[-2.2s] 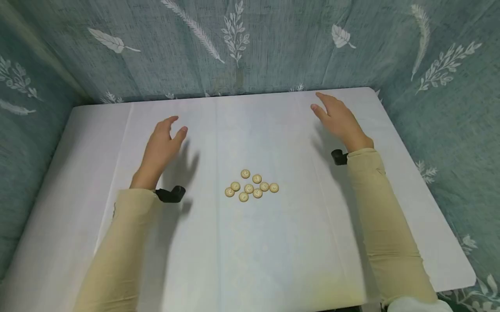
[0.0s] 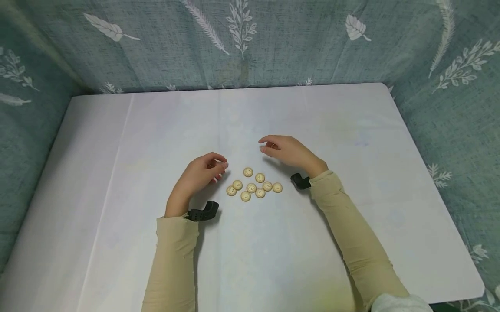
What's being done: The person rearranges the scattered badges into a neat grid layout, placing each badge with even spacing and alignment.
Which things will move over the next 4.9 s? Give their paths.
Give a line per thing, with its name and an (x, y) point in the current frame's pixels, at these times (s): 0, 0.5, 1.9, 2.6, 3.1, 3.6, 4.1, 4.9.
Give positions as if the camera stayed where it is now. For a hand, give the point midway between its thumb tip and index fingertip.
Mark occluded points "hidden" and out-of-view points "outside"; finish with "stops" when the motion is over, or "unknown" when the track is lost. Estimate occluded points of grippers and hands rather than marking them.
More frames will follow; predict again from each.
round cream badge: (231, 191) (231, 191) (234, 185) (235, 183) stops
round cream badge: (237, 185) (237, 185) (241, 180) (250, 177) (253, 175) (256, 173) stops
left hand: (221, 163) (223, 173) (229, 185) stops
right hand: (253, 147) (249, 159) (234, 182) (243, 180) (245, 177) (248, 175) (249, 173) (249, 171)

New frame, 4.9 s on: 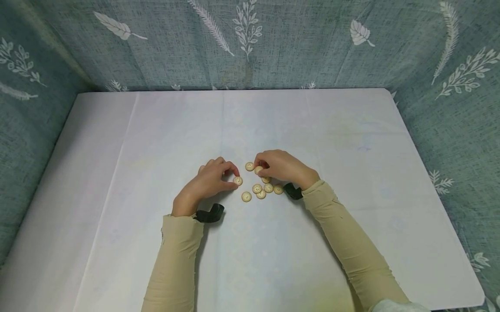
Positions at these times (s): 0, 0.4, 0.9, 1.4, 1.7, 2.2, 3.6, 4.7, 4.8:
round cream badge: (259, 170) (259, 166) (259, 165) (258, 162) (252, 156) (245, 152) (240, 163) stops
right hand: (251, 171) (251, 168) (251, 165) (251, 162) (245, 155) (238, 151) (234, 161) (235, 162) (238, 160)

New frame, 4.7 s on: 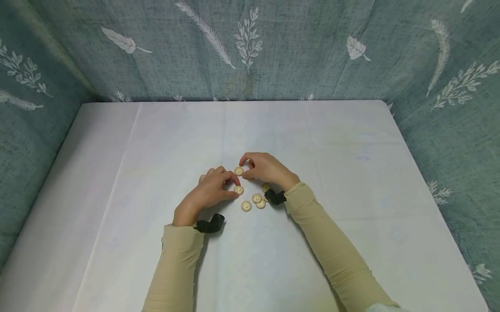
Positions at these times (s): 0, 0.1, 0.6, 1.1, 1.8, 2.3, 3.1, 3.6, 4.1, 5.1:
right hand: (236, 170) (238, 168) (243, 170) (244, 172) (245, 173) (246, 177) (247, 174) (247, 172) (245, 169) (246, 166)

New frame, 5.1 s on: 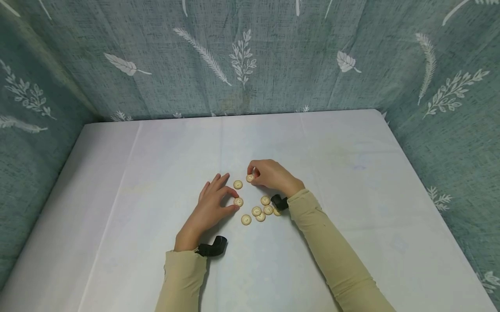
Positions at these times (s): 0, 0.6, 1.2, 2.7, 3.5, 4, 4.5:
round cream badge: (250, 178) (249, 175) (245, 172) (239, 167) stops
right hand: (244, 178) (243, 175) (239, 172) (232, 167) (235, 164) (248, 167) (254, 179)

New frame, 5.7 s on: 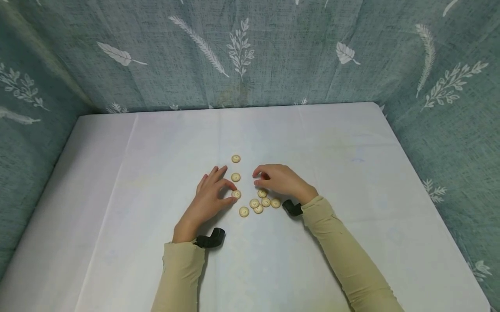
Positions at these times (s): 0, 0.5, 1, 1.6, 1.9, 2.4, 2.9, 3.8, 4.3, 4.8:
round cream badge: (263, 192) (263, 192) (263, 192) (262, 192) (261, 193) (262, 193) (262, 192) (262, 188) (263, 184) (263, 181)
right hand: (248, 180) (249, 183) (255, 181) (255, 192) (255, 195) (256, 194) (255, 193) (254, 189) (255, 186) (255, 183)

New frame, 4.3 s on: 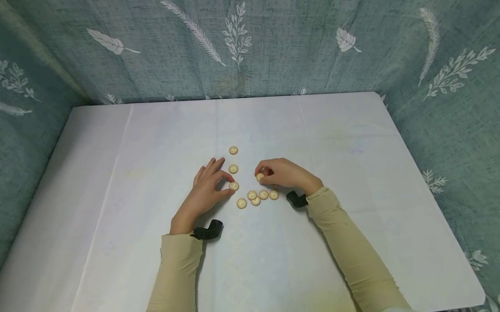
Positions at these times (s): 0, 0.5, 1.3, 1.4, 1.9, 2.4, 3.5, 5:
round cream badge: (260, 177) (260, 174) (262, 170) (262, 170) (261, 166) (260, 164) (259, 160) (259, 156)
right hand: (252, 178) (253, 176) (255, 171) (255, 171) (254, 168) (253, 166) (252, 160) (253, 156)

